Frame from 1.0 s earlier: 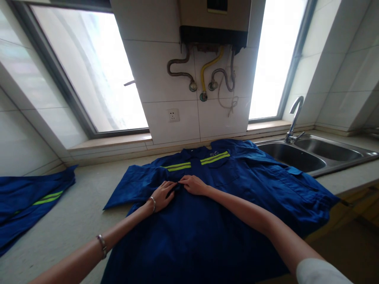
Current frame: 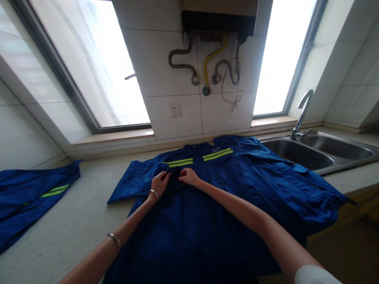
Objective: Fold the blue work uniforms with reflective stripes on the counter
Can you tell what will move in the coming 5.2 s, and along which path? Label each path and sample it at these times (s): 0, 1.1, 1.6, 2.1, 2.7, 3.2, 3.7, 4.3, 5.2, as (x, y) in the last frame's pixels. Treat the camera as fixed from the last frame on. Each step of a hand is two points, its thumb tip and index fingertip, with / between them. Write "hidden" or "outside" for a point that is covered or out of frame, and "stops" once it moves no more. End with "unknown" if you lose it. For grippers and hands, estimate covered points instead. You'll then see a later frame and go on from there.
left hand: (171, 174)/(170, 175) (175, 177)/(176, 177) (175, 177)/(177, 178) (175, 178)/(179, 179) (174, 179)/(179, 180) (174, 180)/(179, 181) (174, 176)/(177, 174) (175, 177)/(179, 176) (176, 177)/(179, 177)

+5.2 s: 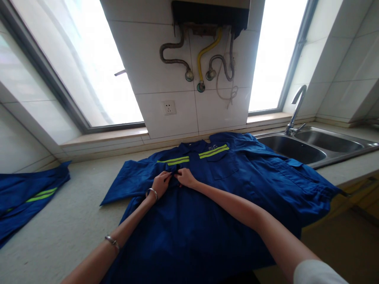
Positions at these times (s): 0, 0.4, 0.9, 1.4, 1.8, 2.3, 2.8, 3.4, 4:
right hand: (175, 176)/(175, 179) (175, 176)/(177, 180) (176, 178)/(177, 181) (176, 178)/(178, 181) (177, 177)/(179, 181) (179, 177)/(176, 179) (178, 176)/(175, 173) (178, 175)/(174, 170) (177, 171)/(177, 173)

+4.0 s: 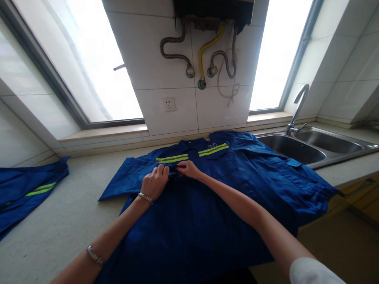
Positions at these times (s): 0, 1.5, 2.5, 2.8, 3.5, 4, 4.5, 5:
left hand: (169, 176)/(167, 175) (185, 165)/(182, 168) stops
right hand: (176, 169)/(176, 171) (189, 160)/(188, 163) (188, 166)/(184, 162) (188, 169)/(185, 162) (188, 168)/(185, 165) (189, 166)/(186, 166) (189, 165)/(186, 166) (191, 167)/(187, 169)

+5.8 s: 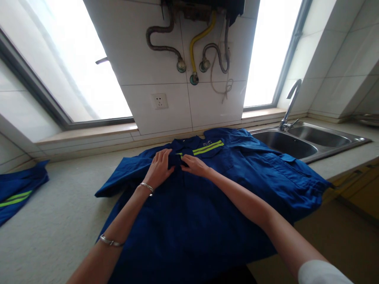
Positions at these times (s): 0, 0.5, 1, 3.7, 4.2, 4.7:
left hand: (173, 166)/(173, 151) (175, 171)/(179, 169) (175, 170)/(179, 164) unknown
right hand: (182, 167)/(182, 164) (181, 171)/(180, 167) (181, 168)/(179, 165) (271, 142)/(276, 146) unknown

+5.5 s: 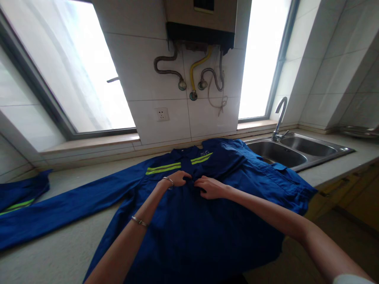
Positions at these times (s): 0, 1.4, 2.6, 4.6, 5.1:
left hand: (184, 182)/(193, 179) (193, 172)/(190, 177) (195, 179)/(202, 181) (149, 186)/(145, 178) (241, 201)/(238, 183)
right hand: (201, 192)/(194, 188) (205, 183)/(197, 180) (202, 181)/(199, 173) unknown

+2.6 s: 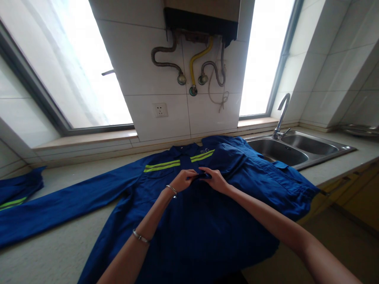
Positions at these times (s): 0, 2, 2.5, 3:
left hand: (195, 178)/(202, 179) (147, 184)/(143, 175) (242, 201)/(239, 181) (240, 209)/(242, 190)

